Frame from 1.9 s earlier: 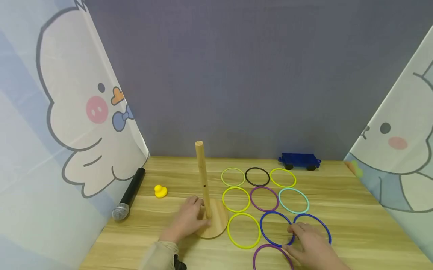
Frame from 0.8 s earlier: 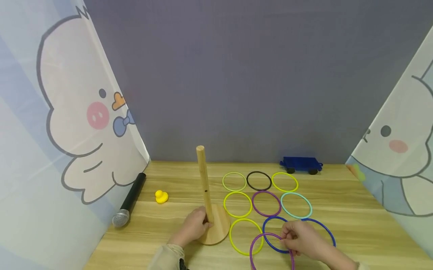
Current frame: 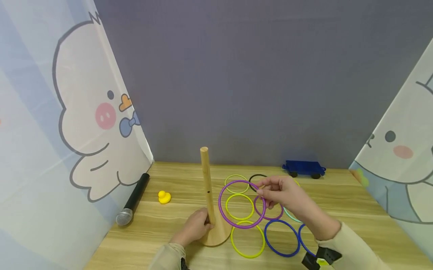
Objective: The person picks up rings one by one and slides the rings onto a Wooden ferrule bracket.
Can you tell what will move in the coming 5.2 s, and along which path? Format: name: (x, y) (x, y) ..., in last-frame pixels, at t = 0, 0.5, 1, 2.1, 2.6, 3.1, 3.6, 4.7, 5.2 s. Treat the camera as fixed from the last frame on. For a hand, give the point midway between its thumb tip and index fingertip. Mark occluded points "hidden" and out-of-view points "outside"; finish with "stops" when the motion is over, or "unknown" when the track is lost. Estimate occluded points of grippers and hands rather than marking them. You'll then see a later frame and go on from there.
purple plastic ring: (242, 204) (225, 179) (214, 162) (220, 207) (219, 221) (217, 221) (214, 225) stops
left hand: (210, 229) (210, 229) (211, 229) (211, 231) (204, 235) stops
right hand: (257, 195) (243, 169) (233, 154) (234, 203) (229, 218) (229, 221) (231, 225) (259, 233) (261, 234)

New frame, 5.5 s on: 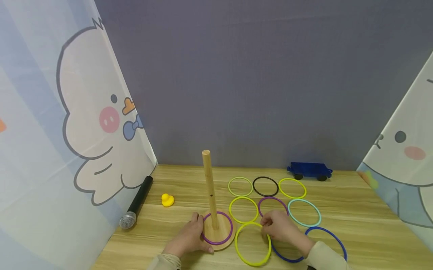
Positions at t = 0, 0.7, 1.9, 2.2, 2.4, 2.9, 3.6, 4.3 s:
yellow plastic ring: (253, 244) (239, 208) (219, 170) (216, 164) (216, 164) (217, 175) (219, 206) (219, 225)
right hand: (264, 235) (254, 197) (241, 160) (238, 157) (237, 158) (235, 170) (234, 201) (233, 223)

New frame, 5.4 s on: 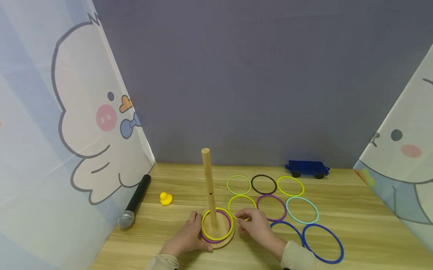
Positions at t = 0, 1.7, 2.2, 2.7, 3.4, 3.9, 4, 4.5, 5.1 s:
blue plastic ring: (323, 243) (323, 243) (320, 237) (317, 232) (275, 207) (253, 186) (249, 182) (228, 163) (216, 168)
right hand: (236, 224) (344, 245) unknown

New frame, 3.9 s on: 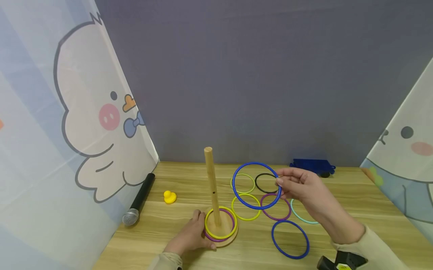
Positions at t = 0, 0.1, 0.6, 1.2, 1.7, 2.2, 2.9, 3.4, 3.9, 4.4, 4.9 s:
blue plastic ring: (256, 185) (252, 182) (230, 163) (218, 167) (220, 190) (221, 216) (221, 221) stops
blue plastic ring: (290, 239) (290, 239) (290, 239) (290, 239) (290, 239) (290, 239) (290, 239) (290, 239) (290, 239) (297, 246) (298, 244)
right hand: (278, 181) (274, 176) (254, 159) (239, 163) (237, 188) (235, 215) (234, 222) (250, 225) (297, 238) (317, 249) (318, 244)

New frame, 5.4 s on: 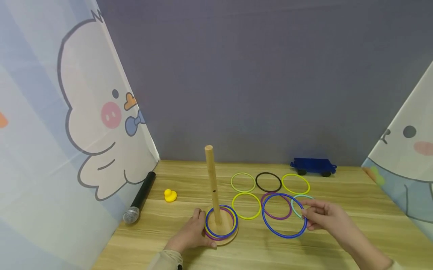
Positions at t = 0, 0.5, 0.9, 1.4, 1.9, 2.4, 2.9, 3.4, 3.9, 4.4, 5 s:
blue plastic ring: (284, 215) (271, 198) (264, 184) (246, 173) (234, 165) (220, 160) (217, 173) (222, 200) (222, 217) (221, 221) (221, 222)
right hand: (303, 212) (291, 194) (284, 179) (269, 166) (256, 159) (242, 154) (236, 169) (237, 197) (236, 216) (238, 217) (281, 206)

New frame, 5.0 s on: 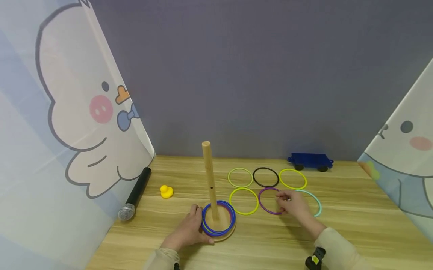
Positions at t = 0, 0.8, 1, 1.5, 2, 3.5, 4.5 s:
mint green plastic ring: (305, 203) (311, 211) (313, 213) (306, 206) (285, 183) (220, 156) (224, 201)

